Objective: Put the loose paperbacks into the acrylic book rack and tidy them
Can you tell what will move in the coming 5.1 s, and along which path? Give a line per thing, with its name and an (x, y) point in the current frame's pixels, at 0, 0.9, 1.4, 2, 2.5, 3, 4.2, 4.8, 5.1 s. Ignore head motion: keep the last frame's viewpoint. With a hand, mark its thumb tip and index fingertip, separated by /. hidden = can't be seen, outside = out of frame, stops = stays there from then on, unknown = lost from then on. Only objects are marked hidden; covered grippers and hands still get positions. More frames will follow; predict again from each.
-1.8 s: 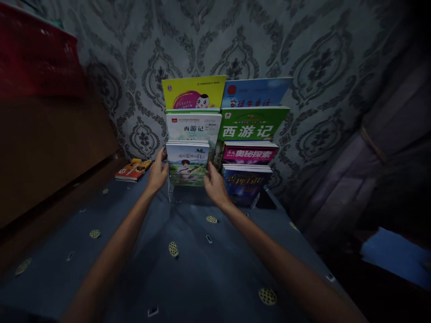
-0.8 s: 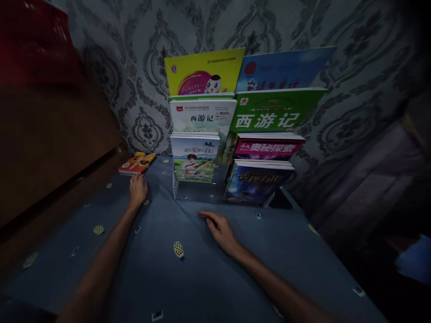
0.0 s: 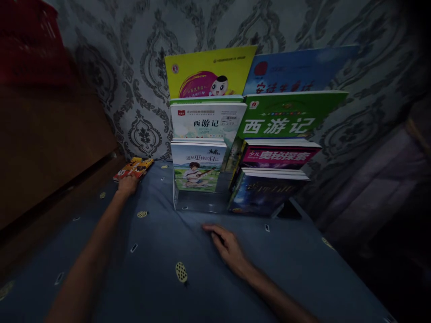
orange and yellow paperback: (134, 169) (140, 235) (153, 260) (176, 275) (215, 292) (213, 289) stops
left hand: (136, 180)/(134, 178) (164, 261)/(166, 269) (174, 239)/(171, 224) (160, 236)/(151, 238) (186, 261)/(183, 256) (185, 248)/(190, 233) unknown
right hand: (211, 233)/(200, 229) (211, 234)/(199, 230) (210, 235)/(199, 231) (209, 234)/(200, 228) (223, 236)/(213, 230) (195, 265)/(184, 245) (216, 255)/(210, 237) (223, 248)/(211, 235) (231, 237)/(218, 220)

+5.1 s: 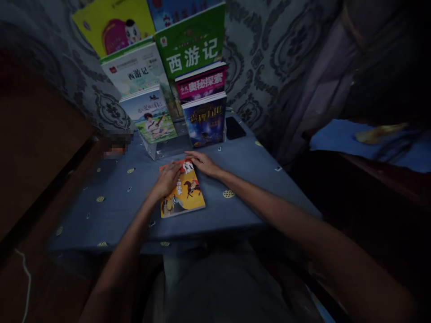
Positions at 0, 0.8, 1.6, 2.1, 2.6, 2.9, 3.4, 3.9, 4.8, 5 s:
orange and yellow paperback: (181, 188) (181, 188) (181, 188) (181, 188) (181, 188) (180, 186) (168, 183) (168, 184) (169, 183) (166, 185)
left hand: (179, 170)/(184, 164) (193, 206)/(204, 200) (159, 172)/(167, 168) (158, 172)/(167, 169) (164, 182)/(169, 175) (175, 195)/(177, 184) (175, 186)/(174, 178) (186, 186)/(184, 180) (179, 202)/(176, 185) (163, 214)/(156, 193)
right hand: (192, 159)/(182, 152) (188, 166)/(181, 157) (173, 179)/(168, 178) (167, 210)/(156, 211) (185, 177)/(176, 173) (190, 166)/(184, 164) (193, 164)/(187, 164) (194, 164)/(187, 164) (188, 174)/(183, 172) (187, 178)/(183, 178)

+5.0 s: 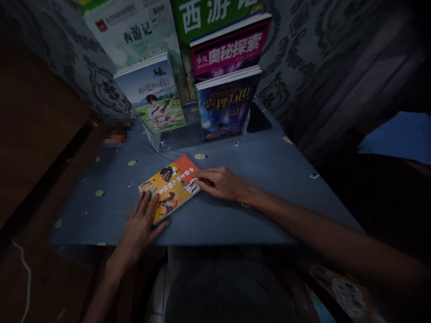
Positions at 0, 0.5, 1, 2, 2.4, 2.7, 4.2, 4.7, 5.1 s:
orange and yellow paperback: (171, 187) (165, 178) stops
left hand: (167, 218)/(159, 194) (176, 214)/(171, 197) (178, 203)/(175, 190) (165, 179)/(163, 167) (161, 164)/(158, 155) (160, 164)/(158, 155) (162, 163)/(164, 158) (176, 158)/(180, 151) (175, 158)/(179, 150)
right hand: (197, 181)/(191, 179) (182, 166)/(175, 161) (182, 174)/(175, 172) (173, 181)/(172, 160) (171, 167)/(175, 151) (171, 171)/(174, 152) (177, 210)/(174, 171) stops

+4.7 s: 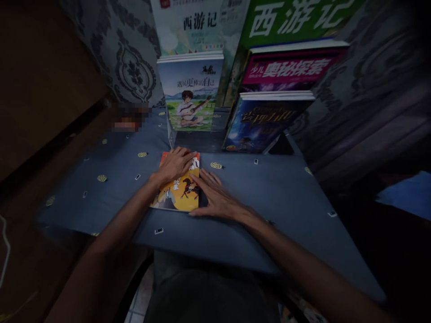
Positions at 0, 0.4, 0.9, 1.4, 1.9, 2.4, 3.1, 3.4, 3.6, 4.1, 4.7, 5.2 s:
left hand: (193, 161)/(197, 154) (191, 160)/(195, 153) (191, 161)/(195, 154) (190, 160)/(195, 153) (186, 159)/(192, 151) (187, 160)/(192, 154) (192, 167)/(191, 152) (199, 190)/(194, 164) (199, 202)/(195, 171) (176, 176)/(164, 162) (158, 163)/(155, 157) (163, 164)/(162, 166)
right hand: (186, 216)/(188, 175) (188, 215)/(188, 176) (188, 215)/(189, 175) (190, 201)/(188, 171) (187, 169)/(190, 153) (188, 169)/(189, 153) (192, 166)/(190, 154) (193, 165)/(189, 154) (192, 166)/(189, 153) (190, 168)/(190, 155) (185, 187)/(186, 168) (185, 188)/(190, 163)

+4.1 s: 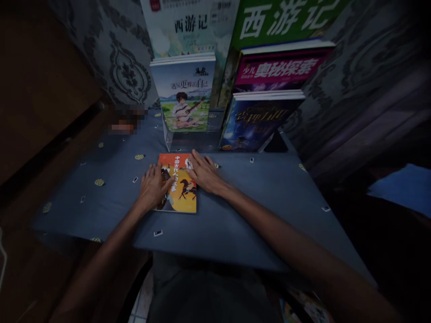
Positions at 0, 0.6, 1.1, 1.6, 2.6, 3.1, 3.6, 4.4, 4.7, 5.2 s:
orange and yellow paperback: (176, 182) (175, 183) (174, 186) (176, 180) (158, 137) (173, 149) (179, 123) (183, 112) (183, 119) (186, 118)
left hand: (174, 177)/(162, 163) (155, 165)/(152, 159) (160, 166)/(160, 168) (159, 161)/(159, 162) (118, 123)/(136, 120) (164, 147)/(159, 131) (164, 132)/(155, 109) (170, 119)/(160, 96) (171, 123)/(163, 104) (173, 122)/(166, 109)
right hand: (187, 169)/(187, 156) (183, 188)/(184, 169) (183, 189)/(188, 164) (187, 176)/(184, 168) (181, 152)/(176, 142) (192, 155)/(187, 151) (205, 136)/(198, 131) (208, 121)/(205, 115) (206, 127)/(203, 120) (207, 125)/(204, 120)

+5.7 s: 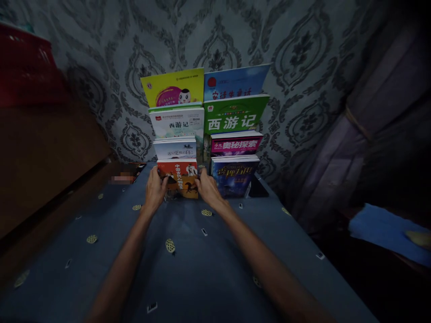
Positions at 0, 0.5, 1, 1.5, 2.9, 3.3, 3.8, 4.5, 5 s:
left hand: (166, 177)/(163, 168) (167, 177)/(164, 170) (167, 177)/(164, 170) (165, 175)/(161, 166) (166, 170)/(157, 159) (150, 179)/(147, 174) (133, 178)/(127, 176) (129, 178)/(129, 177) (115, 201)/(122, 192)
right hand: (197, 180)/(197, 175) (197, 180)/(195, 180) (197, 180)/(194, 181) (197, 180)/(195, 181) (196, 166)/(196, 159) (156, 211)/(156, 213) (158, 227)/(156, 229) stops

